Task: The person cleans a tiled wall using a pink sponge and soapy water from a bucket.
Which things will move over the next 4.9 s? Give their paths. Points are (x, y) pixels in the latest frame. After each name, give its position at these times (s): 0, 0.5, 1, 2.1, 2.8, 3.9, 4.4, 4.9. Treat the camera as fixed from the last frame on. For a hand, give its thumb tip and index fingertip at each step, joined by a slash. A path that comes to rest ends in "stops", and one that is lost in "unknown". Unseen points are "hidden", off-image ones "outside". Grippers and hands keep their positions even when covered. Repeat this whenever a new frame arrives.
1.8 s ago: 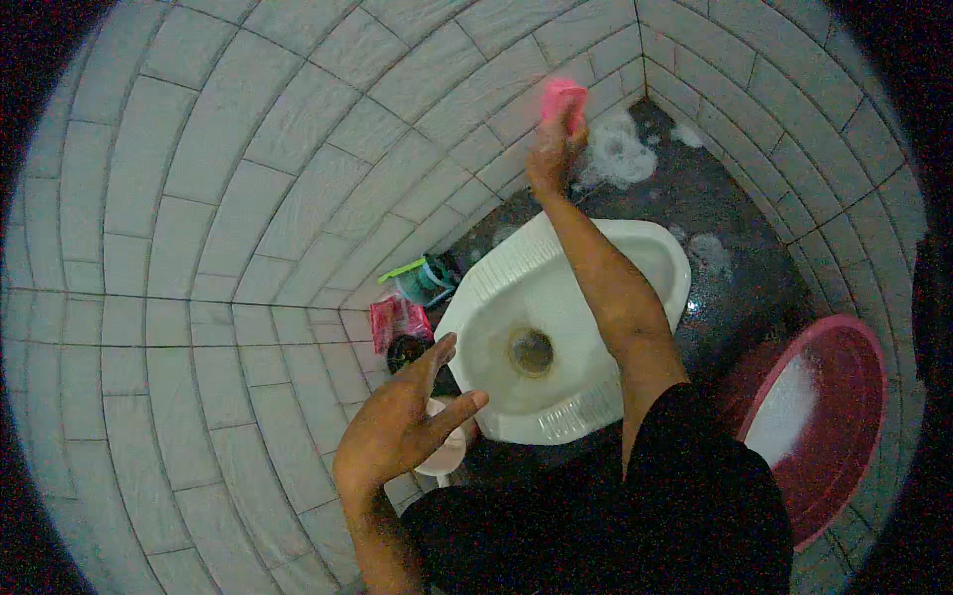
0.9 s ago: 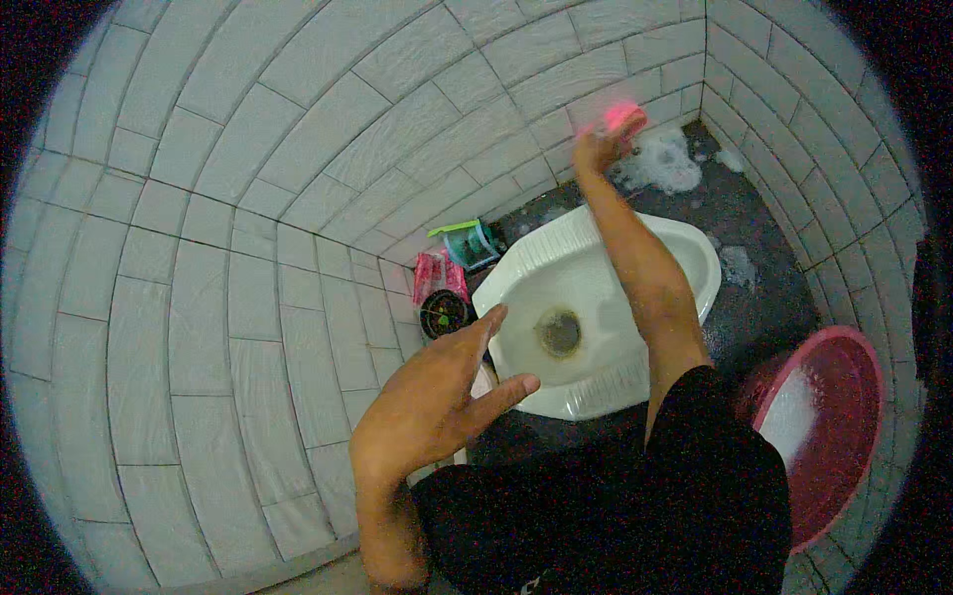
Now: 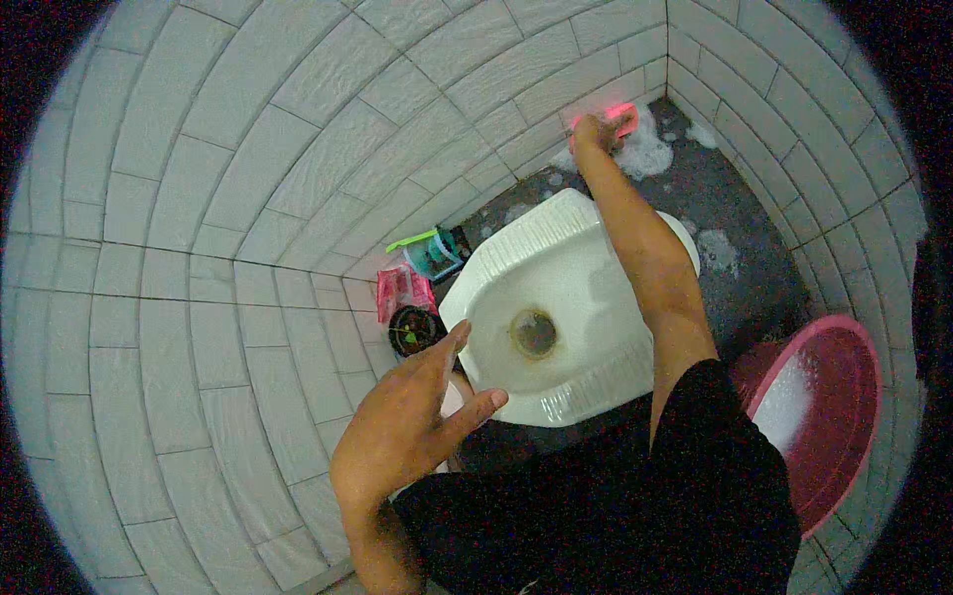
pink scrub brush: (618, 120) (494, 149) (331, 144) (293, 233) (367, 155) hidden hidden (737, 446)
white plastic water dipper: (451, 405) (451, 405) (451, 405) (451, 405) (451, 405) (562, 143) (751, 435) (849, 445)
left hand: (500, 400)/(457, 330) (529, 461)/(503, 384) (563, 518)/(537, 436) (515, 538)/(474, 441) (313, 378)/(315, 365) (500, 238)/(506, 215) (669, 437)/(676, 419) (678, 307)/(698, 284)
right hand: (586, 119)/(623, 117) (461, 177)/(511, 134) (384, 166)/(316, 165) (330, 238)/(280, 255) (409, 169)/(355, 166) unknown

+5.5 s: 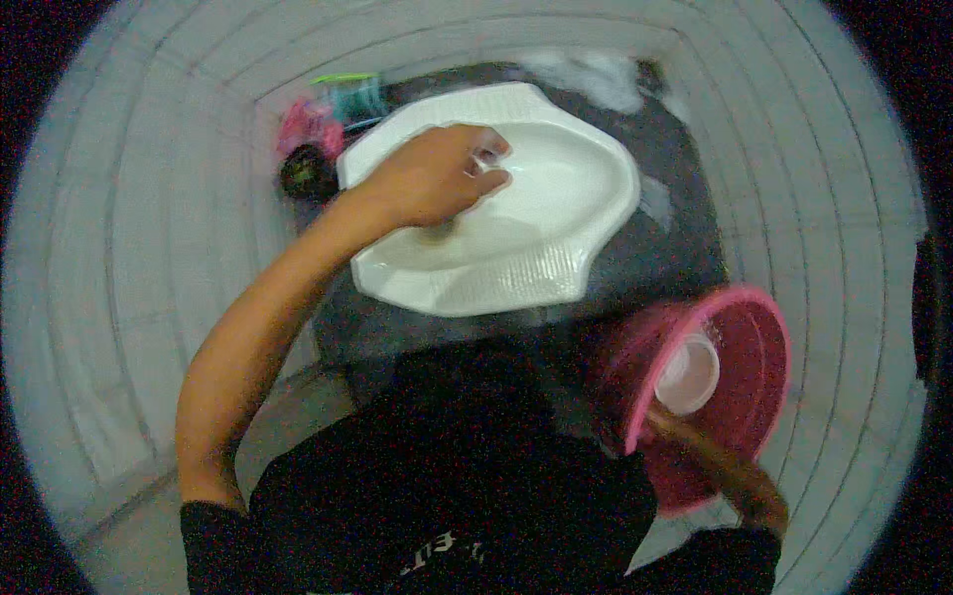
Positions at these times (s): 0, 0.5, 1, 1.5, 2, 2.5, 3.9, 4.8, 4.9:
pink scrub brush: (718, 408) (746, 410) outside (408, 4) hidden (408, 18) (370, 196) (275, 227) (345, 246)
left hand: (498, 184)/(489, 161) (524, 281)/(510, 264) (563, 253)/(565, 242) (492, 297)/(472, 270) (548, 374)/(516, 291) (597, 421)/(566, 318) unknown
right hand: (624, 392)/(626, 372) (734, 334)/(742, 293) unknown

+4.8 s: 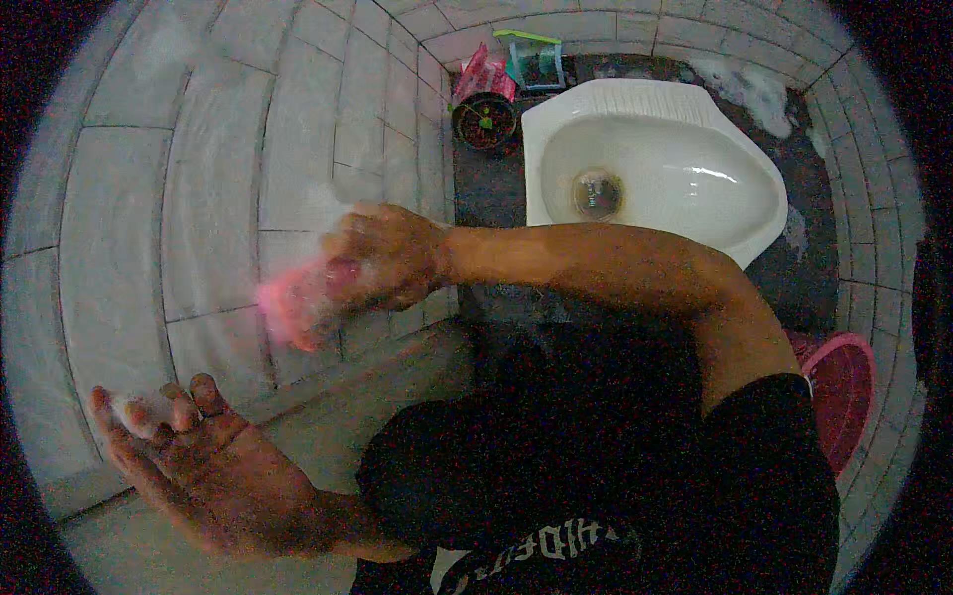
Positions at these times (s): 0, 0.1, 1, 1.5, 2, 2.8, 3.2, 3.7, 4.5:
pink scrub brush: (305, 299) (366, 293) (458, 141) (481, 111) (470, 237) (461, 247) (411, 144) (446, 195) (436, 267)
left hand: (134, 479)/(97, 390) (133, 473)/(96, 386) (167, 490)/(114, 397) (192, 532)/(136, 422) (166, 493)/(120, 386) (136, 447)/(106, 348) (120, 409)/(101, 318) (109, 398)/(100, 313) (106, 388)/(97, 295)
right hand: (358, 301)/(326, 303) (407, 284)/(386, 284) (460, 136)/(470, 119) (480, 106)/(494, 88) (466, 244)/(484, 201) (463, 244)/(476, 203) (413, 173)/(436, 118) (437, 218)/(470, 175) (428, 279)/(455, 230)

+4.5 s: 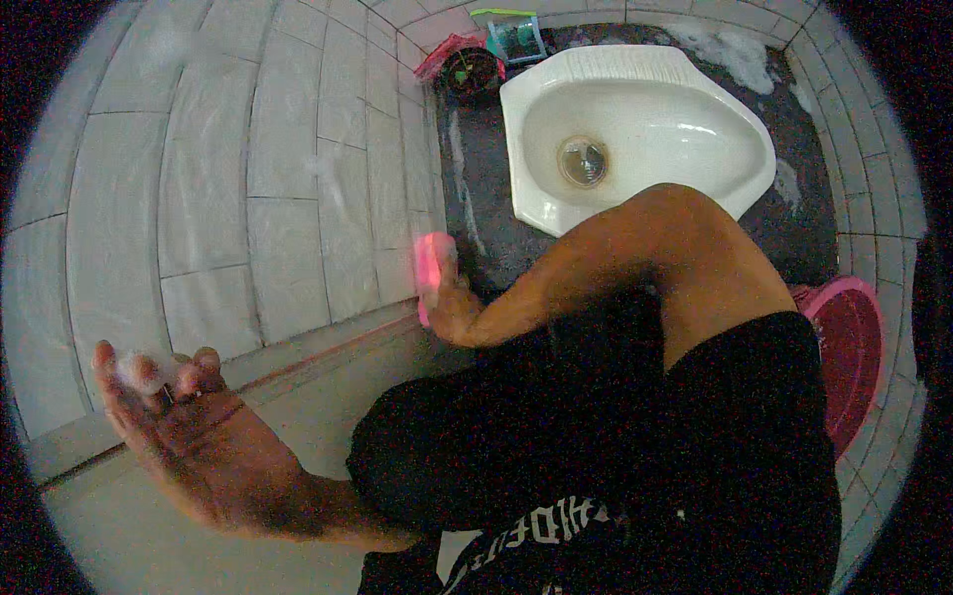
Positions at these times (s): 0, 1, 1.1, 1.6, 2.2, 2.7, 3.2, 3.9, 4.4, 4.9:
pink scrub brush: (432, 274) (429, 225) (437, 207) (444, 189) (455, 184) (468, 156) (455, 97) (381, 13) outside (261, 16)
left hand: (118, 419)/(105, 341) (108, 363)/(95, 289) (104, 362)/(92, 288) (101, 384)/(80, 290) (92, 346)/(100, 246) (163, 407)/(128, 329) (187, 455)/(140, 359) (222, 447)/(188, 378) (245, 465)/(203, 392) (259, 499)/(211, 419)
right hand: (425, 285)/(447, 235) (422, 248)/(449, 202) (424, 231)/(450, 187) (428, 219)/(454, 173) (435, 226)/(466, 183) (454, 201)/(467, 176) (450, 102)/(471, 70) (383, 16)/outside outside (287, 72)/(253, 29)

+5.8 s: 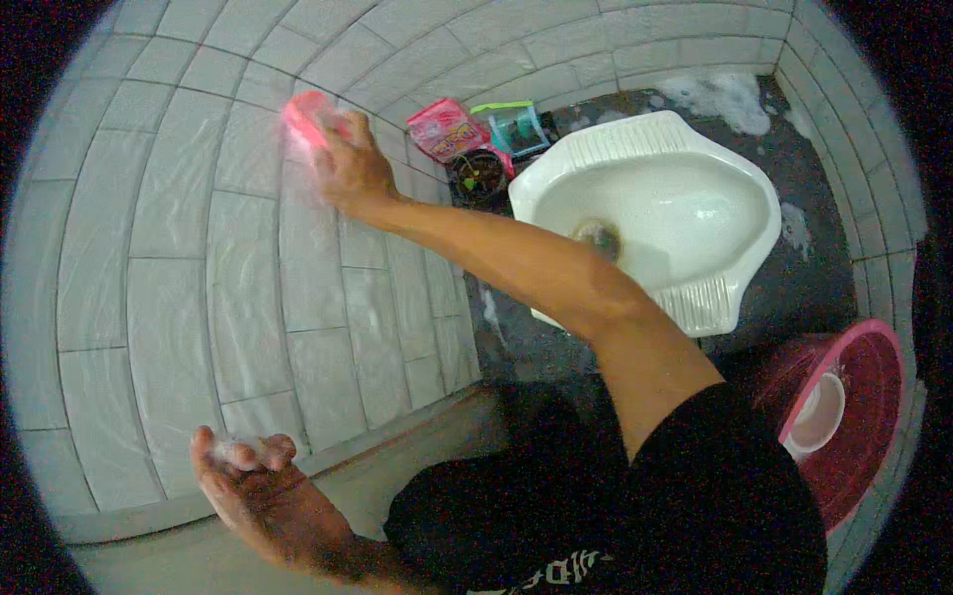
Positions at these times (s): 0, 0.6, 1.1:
pink scrub brush: (314, 125) (442, 231) (442, 250)
left hand: (207, 480)/(201, 423) (241, 472)/(212, 406) (253, 433)/(239, 398)
right hand: (326, 157)/(324, 119) (433, 254)/(444, 227) (428, 281)/(435, 269)

